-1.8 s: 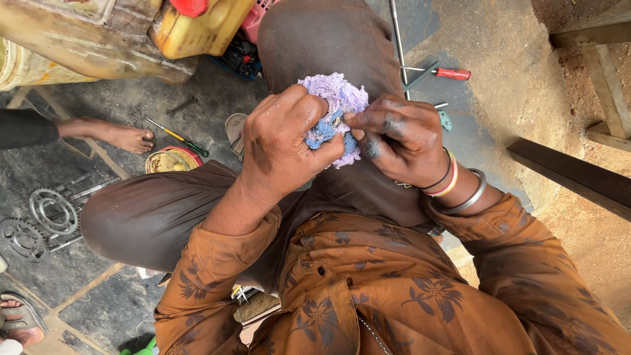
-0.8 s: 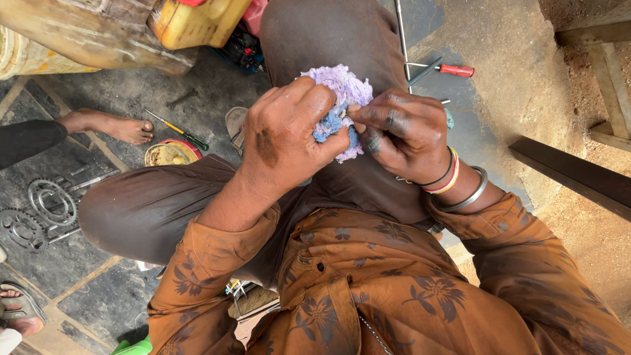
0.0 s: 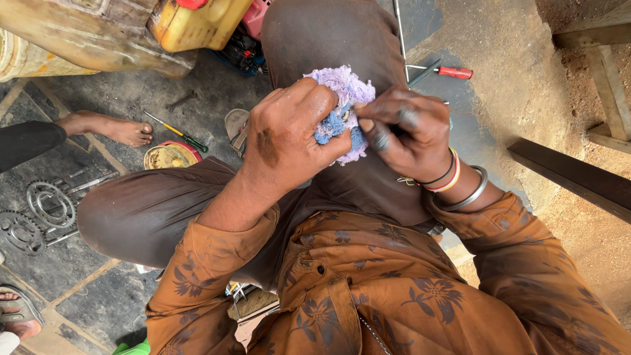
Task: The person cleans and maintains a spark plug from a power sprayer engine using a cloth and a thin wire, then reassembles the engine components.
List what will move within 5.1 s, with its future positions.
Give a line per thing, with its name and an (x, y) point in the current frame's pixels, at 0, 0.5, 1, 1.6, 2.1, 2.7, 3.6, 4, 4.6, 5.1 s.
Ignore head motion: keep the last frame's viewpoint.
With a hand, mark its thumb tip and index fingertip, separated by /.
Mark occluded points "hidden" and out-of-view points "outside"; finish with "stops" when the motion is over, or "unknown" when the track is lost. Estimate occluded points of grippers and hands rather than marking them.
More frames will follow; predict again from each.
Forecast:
purple and blue rag: (341, 105) (334, 114) (333, 114) (329, 116) (322, 118) (188, 141) (124, 148) (111, 269) outside (27, 82)
spark plug: (346, 115) (341, 135) (334, 142) (329, 136) (335, 132) (239, 160) hidden hidden hidden hidden
thin screwdriver with dark green handle: hidden hidden hidden hidden hidden hidden hidden (132, 31) (145, 75) hidden
left hand: (344, 126)/(326, 109) (350, 159)/(318, 106) (343, 141)/(335, 111) (336, 137)/(331, 109) (339, 145)/(307, 83) (187, 215)/(136, 153) (154, 182)/(119, 110) (116, 293)/(102, 221) outside (41, 92)/(49, 67)
right hand: (364, 122)/(358, 111) (362, 136)/(354, 121) (363, 141)/(351, 129) (359, 137)/(346, 123) (356, 132)/(353, 124) (262, 167)/(247, 113) (177, 170)/(130, 143) (129, 91)/outside (121, 109)/(93, 72) (152, 55)/(137, 30)

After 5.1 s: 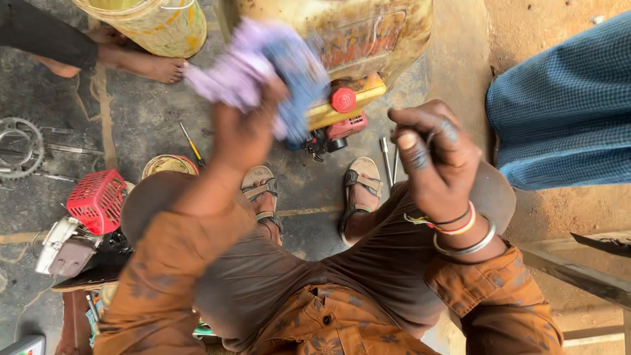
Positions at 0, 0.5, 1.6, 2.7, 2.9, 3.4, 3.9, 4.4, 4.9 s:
purple and blue rag: (266, 74) (332, 155) (333, 174) (375, 195) (376, 199) (375, 216) (332, 188) (326, 186) (317, 182)
spark plug: hidden hidden (365, 194) (393, 222) (387, 219) (373, 211) (358, 204) (352, 179) (347, 175)
left hand: (280, 89)/(277, 74) (337, 180)/(329, 107) (353, 192)/(356, 160) (391, 208)/(397, 186) (395, 213)/(388, 189) (387, 217)/(384, 192) (351, 182)/(357, 175) (324, 173)/(341, 180) (328, 174)/(336, 169)
right hand: (399, 135)/(398, 119) (356, 178)/(356, 139) (393, 202)/(384, 187) (421, 223)/(405, 212) (418, 234)/(409, 213) (416, 235)/(409, 214) (394, 215)/(376, 191) (381, 186)/(355, 169) (370, 187)/(353, 165)

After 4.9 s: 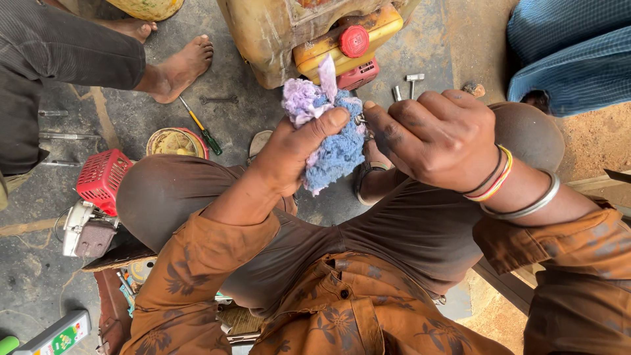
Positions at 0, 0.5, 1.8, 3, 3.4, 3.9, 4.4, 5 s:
purple and blue rag: (325, 130) (326, 123) (330, 130) (332, 132) (322, 129) (327, 132) (376, 140) (422, 126)
spark plug: (360, 120) hidden (358, 120) (367, 133) (352, 119) (364, 131) (406, 142) (437, 133)
thin screwdriver with dark green handle: hidden hidden (375, 124) (378, 134) (386, 135) (395, 137) (421, 148) (457, 143)
left hand: (339, 119)/(346, 115) (347, 122)/(330, 103) (329, 132)/(349, 100) (342, 132)/(345, 119) (323, 122)/(330, 105) (339, 138)/(342, 99) (336, 148)/(391, 91) (413, 141)/(442, 111)
right hand: (387, 132)/(368, 105) (379, 134)/(366, 105) (393, 141)/(385, 116) (399, 146)/(384, 126) (383, 147)/(377, 114) (368, 152)/(372, 112) (405, 149)/(404, 119) (470, 158)/(471, 137)

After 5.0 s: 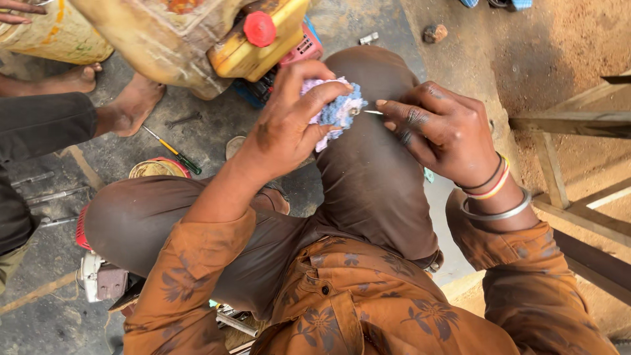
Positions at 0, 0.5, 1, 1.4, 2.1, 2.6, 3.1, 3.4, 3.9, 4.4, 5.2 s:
purple and blue rag: (335, 108) (337, 115) (337, 118) (327, 132) (263, 165) (183, 135) (149, 122) (85, 58) (69, 9) outside (206, 180)
spark plug: (353, 110) (354, 112) (355, 111) (352, 117) (285, 140) (204, 110) (124, 79) (89, 106) (20, 158) outside (207, 149)
thin screwdriver with dark green handle: (379, 113) (370, 114) (364, 114) (361, 116) (295, 134) (259, 116) (218, 94) (195, 112) (208, 97) (221, 109) (238, 147)
left hand: (336, 126)/(345, 89) (339, 134)/(345, 91) (344, 132)/(340, 96) (339, 133)/(340, 102) (262, 140)/(277, 115) (189, 136)/(173, 93) (149, 119)/(119, 96) (106, 53)/(45, 48) (49, 14)/outside outside (184, 192)/(192, 146)
right hand: (400, 124)/(388, 104) (391, 129)/(377, 111) (373, 121)/(368, 108) (379, 127)/(369, 109) (316, 132)/(289, 122) (256, 87)/(243, 80) (216, 98)/(206, 89) (207, 115)/(195, 103) (219, 109)/(202, 92) (229, 115)/(217, 103) (225, 187)/(203, 136)

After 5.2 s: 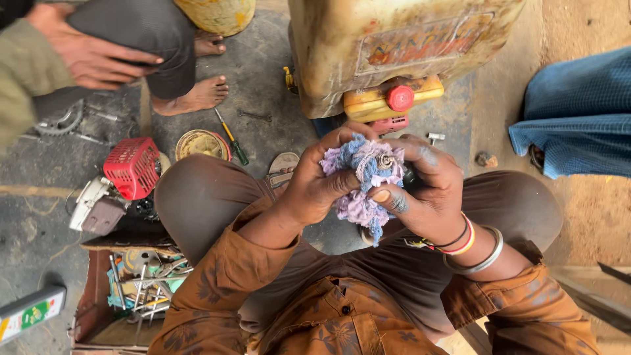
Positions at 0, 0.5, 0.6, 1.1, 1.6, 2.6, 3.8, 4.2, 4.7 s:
purple and blue rag: (365, 181) (378, 248) (385, 289) (352, 182) (350, 183) (362, 176) (358, 178) (356, 175) (359, 171)
spark plug: (385, 162) (381, 155) (381, 153) (376, 146) (373, 156) (383, 161) (380, 165) (374, 161) (377, 158)
thin screwdriver with dark green handle: (408, 175) (417, 172) (419, 171) (430, 167) (390, 162) (402, 168) (391, 172) (389, 165) (392, 163)
left hand: (357, 182)/(369, 151) (370, 257)/(362, 210) (376, 290)/(368, 271) (358, 188)/(343, 158) (361, 189)/(336, 164) (365, 189)/(348, 161) (372, 188)/(356, 156) (366, 180)/(349, 153) (370, 174)/(353, 151)
right hand: (374, 195)/(381, 149) (378, 237)/(379, 213) (396, 281)/(385, 258) (403, 191)/(422, 156) (404, 174)/(401, 148) (420, 181)/(414, 157) (410, 202)/(402, 163) (411, 195)/(402, 155) (417, 189)/(405, 153)

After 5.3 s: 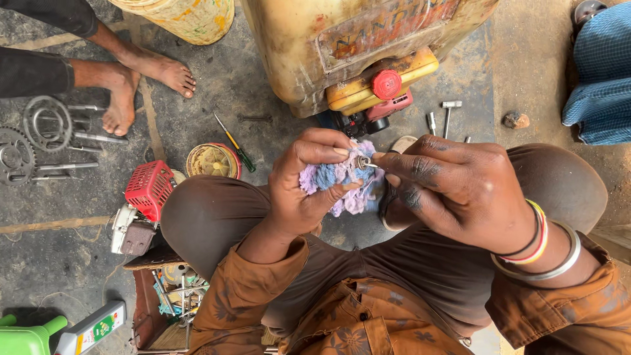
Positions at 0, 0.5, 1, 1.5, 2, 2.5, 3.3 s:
purple and blue rag: (341, 177) (344, 192) (330, 210) (322, 206) (328, 186) (325, 182) (326, 202)
spark plug: (361, 162) (353, 170) (341, 213) (327, 210) hidden hidden (357, 179)
thin screwdriver with dark green handle: (375, 166) (389, 168) (359, 208) (346, 215) hidden hidden hidden
left hand: (358, 180)/(338, 157) (337, 193)/(336, 158) (310, 207)/(335, 191) (291, 205)/(325, 189) (337, 212)/(329, 179) (345, 152)/(335, 150) (342, 182)/(342, 170)
right hand: (408, 183)/(383, 154) (400, 182)/(393, 159) (377, 216)/(365, 198) (383, 228)/(354, 204) (376, 220)/(355, 190) (374, 193)/(356, 167) (392, 190)/(369, 171)

